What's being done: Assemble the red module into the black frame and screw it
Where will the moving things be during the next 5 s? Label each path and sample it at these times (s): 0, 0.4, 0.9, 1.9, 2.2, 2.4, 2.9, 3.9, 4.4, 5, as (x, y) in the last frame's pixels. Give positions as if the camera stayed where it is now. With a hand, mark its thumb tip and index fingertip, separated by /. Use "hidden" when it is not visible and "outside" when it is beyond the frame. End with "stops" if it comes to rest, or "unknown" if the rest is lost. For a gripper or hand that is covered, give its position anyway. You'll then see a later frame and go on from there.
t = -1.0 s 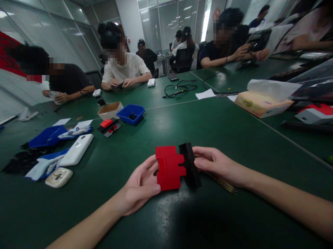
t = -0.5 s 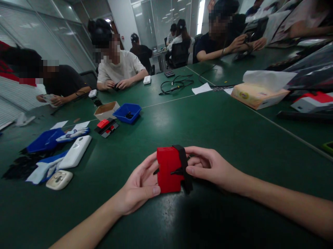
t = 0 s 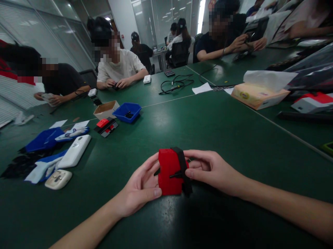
red module: (170, 172) (169, 174) (166, 177) (170, 186) (171, 187) (171, 189) (183, 188) (158, 179) (166, 193) (177, 192)
black frame: (183, 170) (181, 171) (177, 173) (168, 188) (168, 189) (169, 190) (173, 184) (167, 181) (176, 199) (175, 190)
left hand: (163, 192)/(165, 154) (164, 188)/(163, 154) (164, 185)/(166, 157) (166, 211)/(174, 165) (167, 209)/(174, 164) (168, 212)/(172, 162) (174, 228)/(178, 163) (150, 179)/(171, 176) (158, 198)/(187, 187) (156, 192)/(165, 164)
right hand: (182, 174)/(174, 158) (181, 174)/(174, 159) (178, 184)/(175, 166) (183, 200)/(178, 175) (185, 200)/(177, 181) (188, 199)/(180, 182) (193, 199)/(184, 180) (178, 208)/(179, 159) (181, 214)/(175, 165) (183, 221)/(176, 164)

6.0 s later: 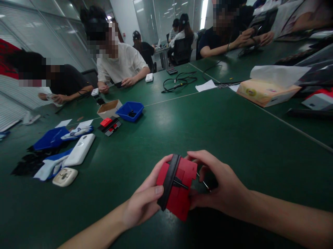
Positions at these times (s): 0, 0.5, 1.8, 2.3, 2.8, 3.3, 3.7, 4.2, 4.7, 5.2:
red module: (177, 187) (178, 183) (181, 197) (131, 164) (152, 164) (157, 165) (161, 166) (163, 166) (169, 169) (169, 168)
black frame: (169, 182) (169, 175) (174, 181) (143, 157) (158, 157) (156, 160) (154, 162) (154, 161) (160, 159) (160, 159)
small black bracket with screws: (155, 176) (155, 176) (155, 176) (155, 176) (155, 176) (173, 190) (175, 192) (175, 191) (172, 184) (171, 183)
left hand: (164, 190)/(174, 158) (165, 183)/(169, 155) (183, 219)/(177, 174) (130, 156)/(138, 149) (150, 156)/(154, 153) (163, 164)/(159, 153) (164, 163)/(159, 151) (166, 194)/(161, 151) (182, 193)/(164, 152) (181, 190)/(164, 152)
right hand: (185, 205)/(186, 157) (191, 195)/(190, 168) (190, 211)/(179, 185) (184, 194)/(174, 189) (186, 204)/(163, 190) (183, 194)/(177, 192) (179, 194)/(173, 190) (186, 186)/(176, 188) (186, 182)/(177, 184) (183, 182)/(177, 185)

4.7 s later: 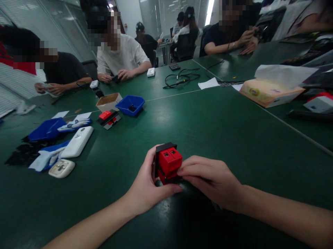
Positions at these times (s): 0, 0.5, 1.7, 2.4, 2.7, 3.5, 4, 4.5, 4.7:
red module: (170, 164) (169, 163) (174, 182) (175, 185) (175, 185) (179, 189) (178, 186) (141, 146) (146, 150)
black frame: (161, 154) (161, 154) (184, 178) (186, 181) (186, 181) (175, 175) (175, 172) (150, 144) (155, 146)
small black bracket with screws: (174, 178) (173, 178) (178, 184) (178, 185) (179, 186) (180, 201) (177, 194) (143, 144) (149, 148)
screwdriver with amber handle: (215, 205) (215, 205) (215, 205) (215, 205) (215, 205) (215, 205) (215, 205) (191, 171) (183, 201)
left hand: (182, 188)/(165, 147) (181, 185)/(165, 147) (174, 176)/(180, 166) (173, 176)/(185, 169) (174, 177)/(184, 172) (180, 194)/(188, 173) (185, 200)/(187, 170) (146, 140)/(146, 135) (150, 144)/(150, 138)
right hand: (186, 177)/(177, 179) (184, 177)/(177, 180) (190, 182)/(186, 186) (192, 185)/(191, 191) (187, 193)/(187, 190) (195, 207)/(190, 201) (194, 201)/(190, 200) (188, 186)/(194, 195) (185, 234)/(179, 208)

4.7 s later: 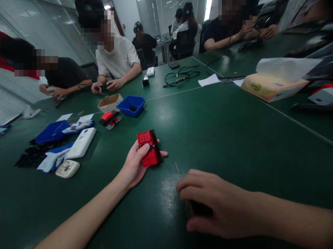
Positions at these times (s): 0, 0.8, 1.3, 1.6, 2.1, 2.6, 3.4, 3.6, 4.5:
red module: (148, 149) (157, 153) (155, 151) (156, 152) (156, 152) (156, 152) (159, 154) (159, 154) (156, 152)
black frame: (156, 145) (150, 148) (148, 146) (149, 147) (149, 147) (149, 147) (152, 148) (151, 148) (148, 146)
small black bracket with screws: (151, 147) (158, 159) (158, 157) (158, 158) (158, 157) (158, 157) (161, 161) (161, 161) (159, 158)
screwdriver with amber handle: (185, 197) (193, 191) (192, 182) (193, 186) (192, 185) (194, 185) (200, 188) (197, 186) (196, 177)
left hand: (151, 143)/(151, 137) (164, 159)/(158, 143) (164, 156)/(155, 142) (165, 157)/(155, 143) (166, 157)/(156, 142) (165, 157)/(156, 142) (168, 161)/(156, 143) (167, 161)/(156, 143) (164, 158)/(155, 143)
right hand: (188, 229)/(181, 204) (214, 217)/(207, 227) (217, 208)/(200, 209) (210, 208)/(200, 214) (213, 211)/(205, 217) (213, 204)/(201, 203) (199, 214)/(201, 207) (207, 222)/(198, 206) (209, 184)/(199, 187)

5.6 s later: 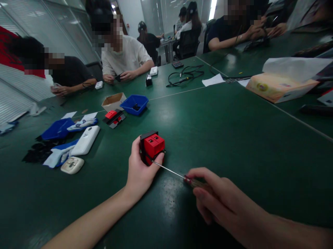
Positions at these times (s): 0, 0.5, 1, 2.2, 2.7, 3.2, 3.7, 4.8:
red module: (154, 148) (158, 150) (162, 153) stops
black frame: (145, 145) (148, 146) (151, 147) stops
small black bracket with screws: (157, 156) (160, 159) (161, 165) stops
screwdriver with amber handle: (187, 180) (183, 195) (183, 204) (184, 202) (184, 206) stops
left hand: (163, 153)/(148, 137) (166, 157)/(151, 138) (167, 161)/(155, 139) stops
right hand: (190, 187)/(183, 187) (184, 202)/(183, 210) outside/(181, 221) (181, 220)/(183, 214) (185, 236)/(181, 216) (183, 231)/(184, 217) (181, 236)/(181, 217) (183, 239)/(183, 217)

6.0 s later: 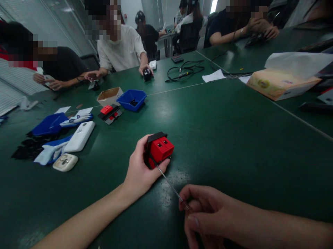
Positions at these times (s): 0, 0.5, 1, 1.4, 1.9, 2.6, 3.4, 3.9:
red module: (161, 151) (151, 144) (155, 146) stops
black frame: (150, 145) (142, 140) (146, 141) stops
small black bracket with screws: (160, 162) (154, 149) (157, 153) (157, 153) (157, 153) (157, 153) (156, 151) (157, 153)
screwdriver with amber handle: (184, 203) (187, 189) (187, 186) (186, 186) (186, 187) (188, 184) (185, 185) (189, 181)
left hand: (167, 160)/(154, 136) (160, 147)/(150, 135) (163, 153)/(150, 136) (163, 152)/(151, 137) (163, 152)/(151, 136) (163, 152)/(151, 136) (161, 151)/(150, 135) (164, 153)/(151, 136)
right hand: (180, 221)/(179, 213) (187, 186)/(185, 205) (187, 184)/(186, 204) (186, 183)/(186, 203) (185, 187)/(185, 204) (184, 183)/(176, 205) (185, 188)/(179, 198) (182, 187)/(191, 196)

